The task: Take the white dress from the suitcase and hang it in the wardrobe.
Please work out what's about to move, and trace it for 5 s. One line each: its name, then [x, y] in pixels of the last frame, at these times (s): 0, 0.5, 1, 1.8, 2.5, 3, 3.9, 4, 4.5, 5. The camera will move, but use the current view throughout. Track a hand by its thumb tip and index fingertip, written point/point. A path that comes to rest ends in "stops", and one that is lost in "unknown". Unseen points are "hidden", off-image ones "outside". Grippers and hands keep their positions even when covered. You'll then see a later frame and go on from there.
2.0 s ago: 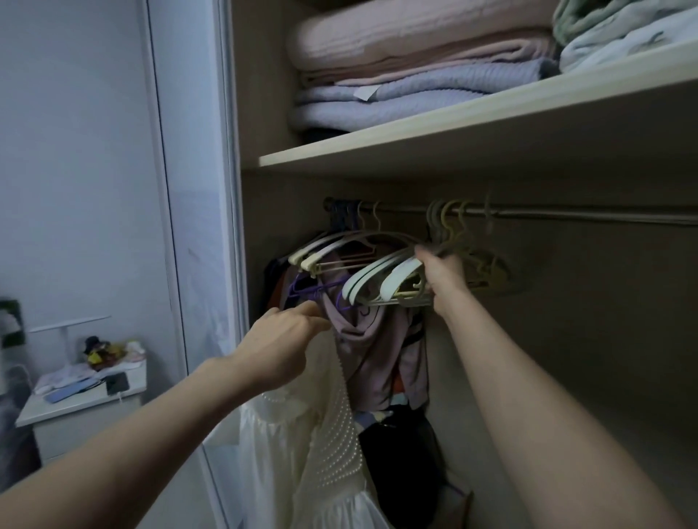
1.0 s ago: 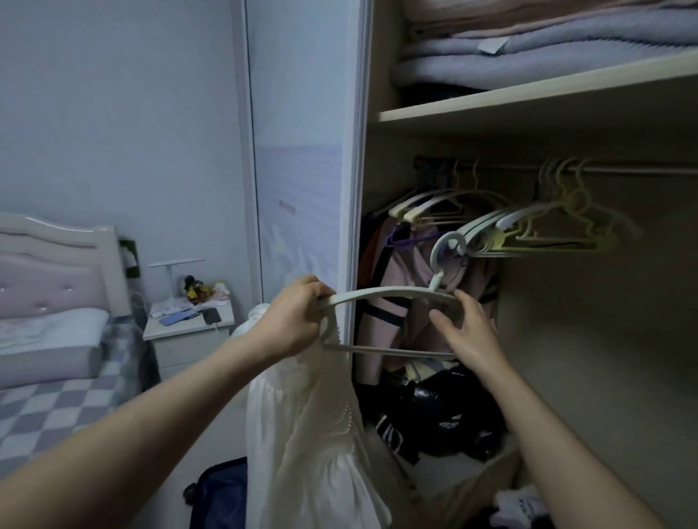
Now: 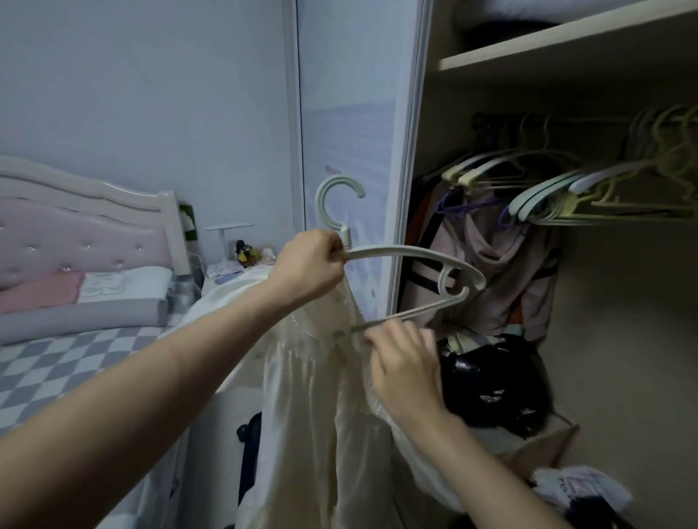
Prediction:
white dress with pearl trim: [322, 409] [343, 416] [362, 399] [354, 396] [354, 411] [414, 389] [422, 405] [424, 395] [508, 409] outside
pale green plastic hanger: [354, 260] [354, 255] [364, 253] [373, 251] [344, 266] [366, 273] [454, 265] [450, 257] [545, 275] outside
left hand: [339, 248]/[335, 260] [359, 238]/[330, 269] [358, 230]/[347, 270] [365, 232]/[368, 266] [339, 248]/[335, 282] [362, 260]/[338, 295] [402, 239]/[400, 234] [426, 248]/[431, 232] [569, 175]/[540, 222] outside
right hand: [376, 344]/[367, 339] [421, 326]/[426, 334] [464, 323]/[448, 310] [443, 341]/[415, 337] [451, 324]/[436, 312] [531, 285]/[507, 268] [535, 294]/[535, 288] [536, 288]/[532, 284] [640, 311]/[635, 305] outside

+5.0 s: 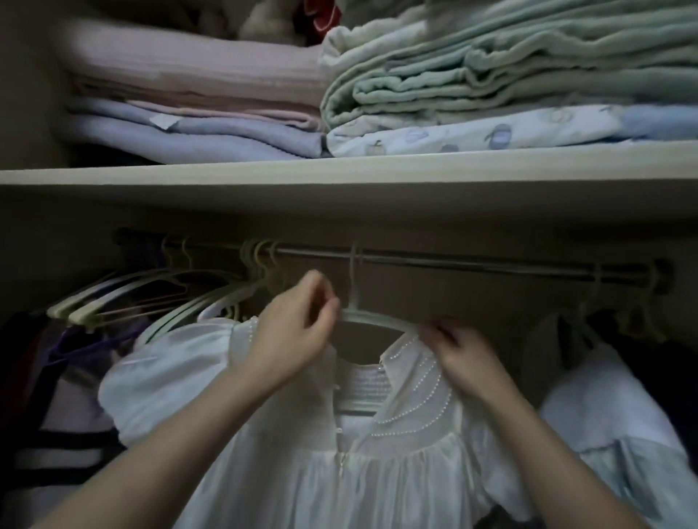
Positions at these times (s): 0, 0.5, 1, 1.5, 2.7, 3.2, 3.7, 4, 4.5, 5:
white dress with pearl trim: [344, 453] [400, 405] [394, 412] [387, 416] [386, 418] [385, 421] [388, 418] [385, 418] [381, 418] [378, 418]
pale green plastic hanger: [354, 317] [409, 286] [403, 302] stops
left hand: [336, 293]/[331, 305] [353, 321]/[366, 312] [355, 350]/[370, 340] [376, 313]/[391, 312] [397, 306]/[400, 304] [399, 306]/[402, 307] [395, 308]/[399, 308] [393, 309]/[399, 309] [389, 310]/[396, 309] [384, 309]/[384, 306]
right hand: [419, 327]/[410, 333] [463, 294]/[462, 307] [433, 331]/[432, 318] [427, 326]/[425, 320] [402, 310]/[400, 303] [405, 308]/[400, 306] [404, 313]/[398, 310] [398, 315]/[392, 307] [397, 314]/[389, 306] [394, 316]/[387, 314]

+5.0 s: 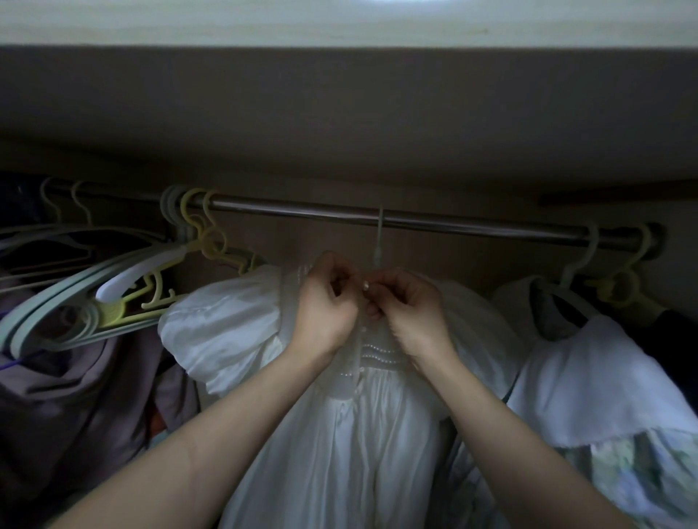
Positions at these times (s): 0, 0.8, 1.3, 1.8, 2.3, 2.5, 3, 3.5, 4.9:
white dress with pearl trim: [351, 414] [338, 420] [356, 427] [354, 427] [349, 435] [350, 434] [359, 435] [369, 441] [358, 409]
left hand: [356, 279]/[358, 276] [324, 346]/[354, 332] [369, 332]/[375, 331] [364, 323]/[369, 331] [365, 320]/[367, 328] [365, 319]/[366, 327] [365, 318]/[364, 333] [359, 321]/[375, 320] [312, 279]/[305, 258]
right hand: [368, 288]/[360, 286] [376, 333]/[362, 323] [376, 336]/[376, 329] [370, 325]/[374, 321] [370, 324]/[367, 320] [363, 331]/[362, 317] [367, 328]/[365, 320] [376, 323]/[371, 313] [434, 275]/[437, 246]

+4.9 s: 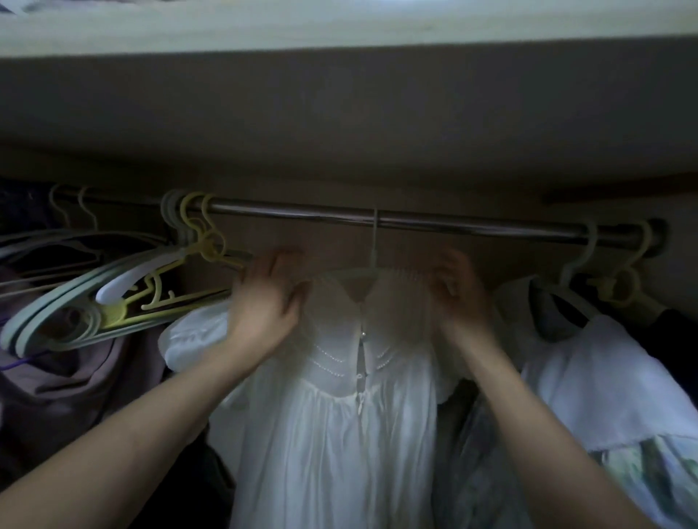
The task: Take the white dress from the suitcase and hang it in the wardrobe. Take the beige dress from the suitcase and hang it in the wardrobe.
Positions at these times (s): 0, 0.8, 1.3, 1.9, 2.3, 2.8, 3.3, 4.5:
white dress with pearl trim: [344, 409] [337, 378] [328, 410] [362, 425] [471, 492] outside hidden hidden
pale green plastic hanger: [372, 273] [374, 268] [379, 268] [377, 260] [489, 288] [627, 357] outside hidden
left hand: [305, 280]/[300, 259] [303, 266]/[301, 268] [382, 311]/[373, 301] [397, 332]/[403, 288] [506, 344]/[509, 311] [597, 373]/[517, 331] outside unknown
right hand: [429, 275]/[431, 246] [390, 215]/[386, 193] [373, 227]/[376, 201] [381, 227]/[385, 191] [564, 256]/[575, 205] outside/[661, 324] outside unknown

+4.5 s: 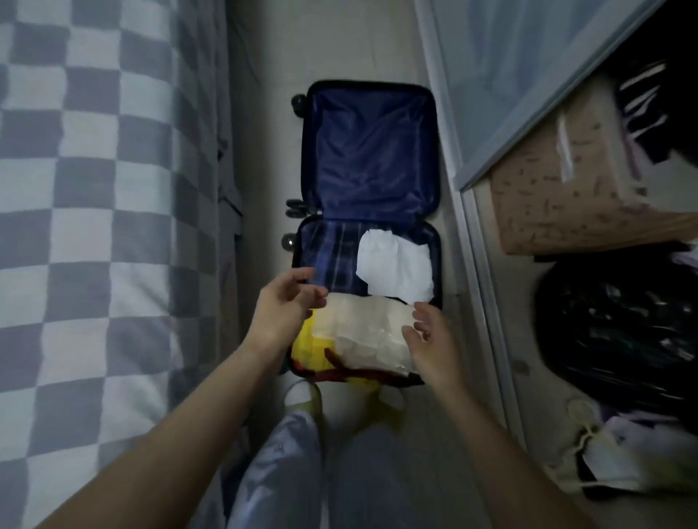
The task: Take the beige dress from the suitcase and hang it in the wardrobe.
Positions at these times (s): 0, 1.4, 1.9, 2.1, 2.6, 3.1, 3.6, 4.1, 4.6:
left hand: [315, 287]/[317, 269] [358, 238]/[373, 244] unknown

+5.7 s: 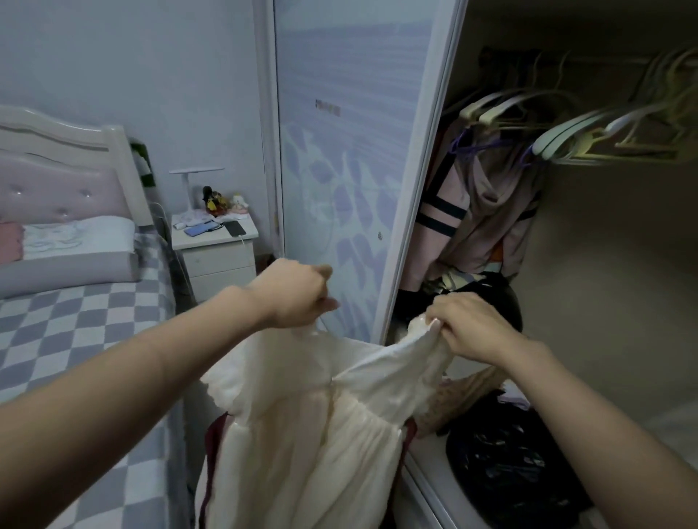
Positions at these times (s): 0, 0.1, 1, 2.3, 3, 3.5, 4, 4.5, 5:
beige satin dress with red ribbon: [316, 420] [327, 415] [499, 251] [517, 254] [406, 302] [383, 317] [349, 330] [350, 337] [348, 331]
yellow hanger with white shoulders: [654, 115] [654, 115] [654, 115] [669, 112] [455, 211] [388, 200] [361, 207] [349, 214] [326, 215]
left hand: [343, 296]/[314, 293] [318, 303]/[304, 294] [522, 200]/[534, 194] [493, 163]/[503, 164] [439, 191]/[423, 200] [373, 168]/[367, 183] [350, 171]/[344, 180] [344, 177]/[343, 193] [315, 179]/[307, 187]
right hand: [437, 321]/[428, 325] [451, 314]/[444, 320] [652, 180]/[647, 171] [635, 112]/[648, 107] [420, 203]/[429, 205] [392, 268]/[378, 272] [383, 285]/[377, 279] [369, 302]/[360, 289] [396, 277]/[377, 259]

